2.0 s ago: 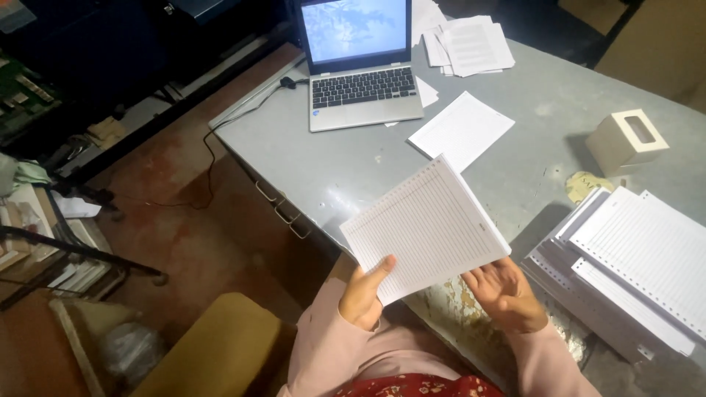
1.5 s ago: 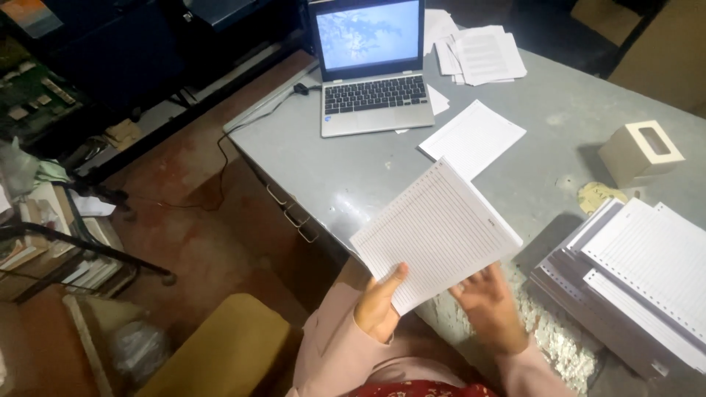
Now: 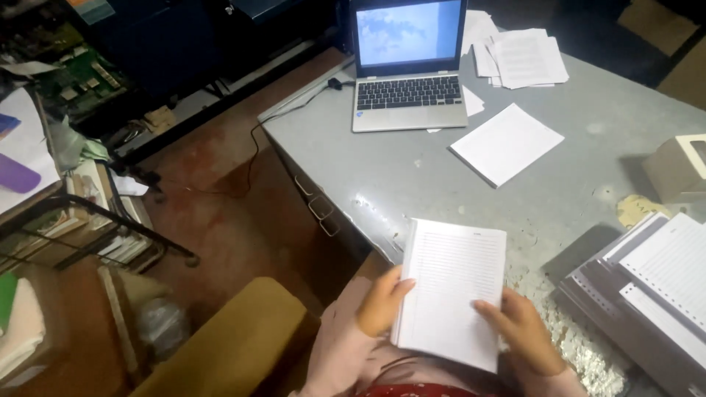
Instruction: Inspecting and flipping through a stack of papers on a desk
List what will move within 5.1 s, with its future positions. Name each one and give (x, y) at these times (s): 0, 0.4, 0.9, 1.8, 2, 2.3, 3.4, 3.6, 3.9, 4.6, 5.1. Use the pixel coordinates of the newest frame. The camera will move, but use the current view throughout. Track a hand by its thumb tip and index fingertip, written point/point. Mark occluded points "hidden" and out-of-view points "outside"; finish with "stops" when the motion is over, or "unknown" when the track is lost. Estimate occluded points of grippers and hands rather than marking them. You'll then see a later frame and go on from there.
thick stack of lined paper: (452, 292) (459, 286) (461, 290) (464, 268) (478, 263) (478, 265) (474, 254) stops
left hand: (415, 283)/(424, 275) (420, 284)/(415, 266) (420, 287)/(409, 267) (435, 258)/(421, 240) (444, 237)/(432, 209) (457, 239)/(465, 233) (482, 248)/(480, 241) (468, 249)/(471, 239) (455, 239)/(474, 241) (455, 243)/(461, 224) (464, 241)/(474, 234)
right hand: (477, 305)/(472, 293) (473, 298)/(477, 288) (475, 307)/(474, 293) (477, 272)/(483, 264) (493, 268)/(502, 263) (491, 268)/(506, 265) (480, 267)/(487, 247) (461, 271)/(488, 240) (456, 268)/(494, 230) stops

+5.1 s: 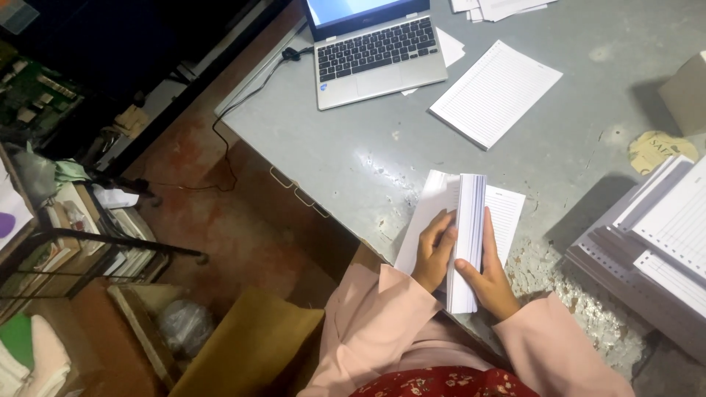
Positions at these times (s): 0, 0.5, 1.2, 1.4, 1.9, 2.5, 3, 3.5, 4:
thick stack of lined paper: (468, 241) (470, 243) (473, 248) (474, 249) (476, 252) stops
left hand: (455, 225)/(467, 213) (456, 228)/(465, 209) (456, 230)/(467, 208) (459, 228)/(463, 206) (457, 227)/(462, 202) (448, 226)/(450, 196) (455, 228)/(458, 199) stops

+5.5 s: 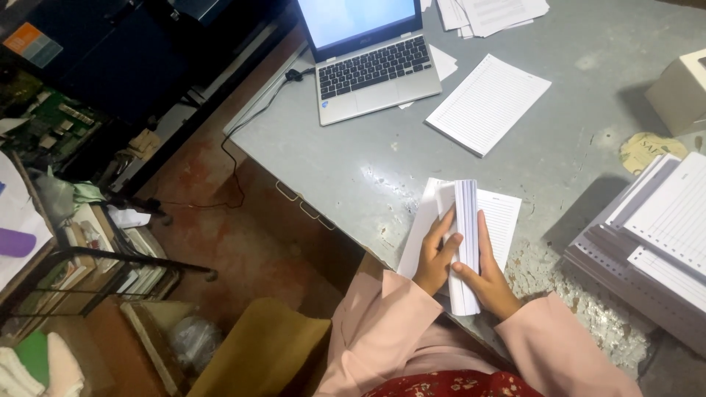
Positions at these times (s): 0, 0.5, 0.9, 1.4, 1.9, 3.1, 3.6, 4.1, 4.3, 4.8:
thick stack of lined paper: (466, 246) (463, 243) (471, 250) (407, 291) stops
thin batch of lined sheets: hidden hidden (462, 243) (482, 245) (487, 223) (524, 309) (551, 359) (555, 245) (475, 226) (351, 176)
left hand: (460, 231)/(458, 202) (452, 229)/(432, 193) (453, 228)/(427, 193) (457, 230)/(459, 209) (429, 241)/(417, 227) (460, 302)/(468, 294) (513, 350)/(537, 350) (465, 287)/(462, 267) (407, 258)/(402, 243) (316, 198)/(308, 192)
right hand: (450, 261)/(482, 209) (457, 255)/(485, 208) (500, 232)/(488, 213) (489, 240)/(492, 235) (500, 233)/(501, 222) unknown

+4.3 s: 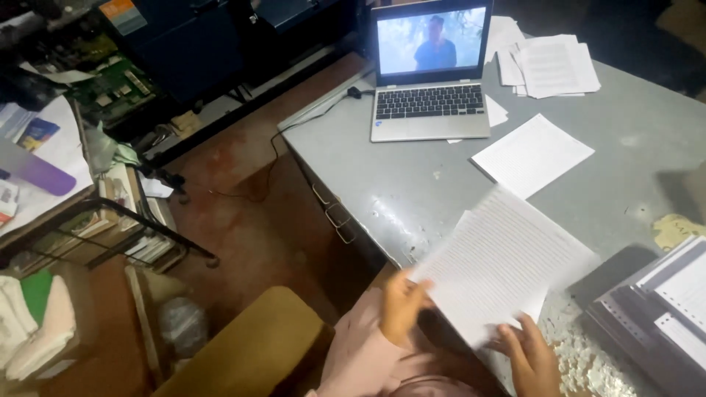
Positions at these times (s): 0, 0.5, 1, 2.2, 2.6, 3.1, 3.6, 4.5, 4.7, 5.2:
thick stack of lined paper: (516, 265) (516, 265) (516, 265) (524, 259) (522, 253) (525, 251) (551, 236) (544, 240) stops
thin batch of lined sheets: (502, 267) (386, 196) stops
left hand: (432, 282)/(428, 267) (351, 207)/(343, 200) (471, 248)/(482, 244) (482, 265)/(493, 263) (482, 262)/(493, 262) (488, 262)/(494, 261) (487, 269)/(495, 258) (491, 270)/(493, 250) (491, 266)/(493, 249) (490, 279)/(488, 250)
right hand: (504, 331)/(504, 319) (569, 351)/(558, 338) (546, 336)/(558, 318) (548, 287)/(557, 275) (561, 291)/(536, 286) (512, 282)/(512, 260) (469, 293)/(508, 252) (472, 297)/(510, 254) stops

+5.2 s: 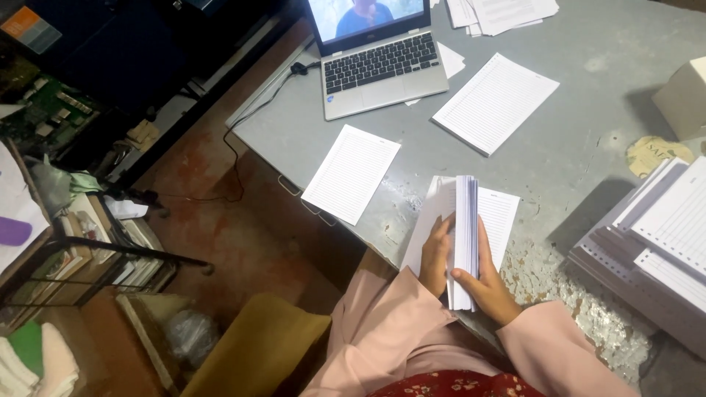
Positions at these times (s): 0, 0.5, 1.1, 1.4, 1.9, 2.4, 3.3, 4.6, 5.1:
left hand: (465, 243)/(458, 213) (452, 234)/(447, 202) (453, 233)/(450, 203) (454, 231)/(458, 201) (451, 233)/(455, 205) (457, 233)/(450, 201) (454, 234)/(456, 205) (459, 232)/(462, 205) (462, 231)/(459, 202)

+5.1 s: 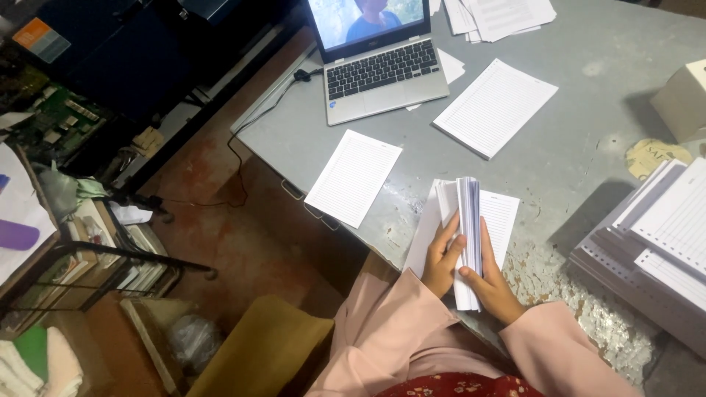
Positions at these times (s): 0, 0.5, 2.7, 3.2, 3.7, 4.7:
thick stack of lined paper: (469, 244) (485, 239) (469, 243) stops
thin batch of punched lined sheets: hidden (463, 240) (584, 347) (594, 323) (374, 192) (355, 176)
left hand: (464, 235)/(461, 206) (460, 235)/(451, 206) (512, 318)/(532, 314) (503, 320)/(486, 328) (349, 232)/(350, 232) (337, 204)/(340, 203)
right hand: (459, 266)/(483, 217) (477, 256)/(501, 215) unknown

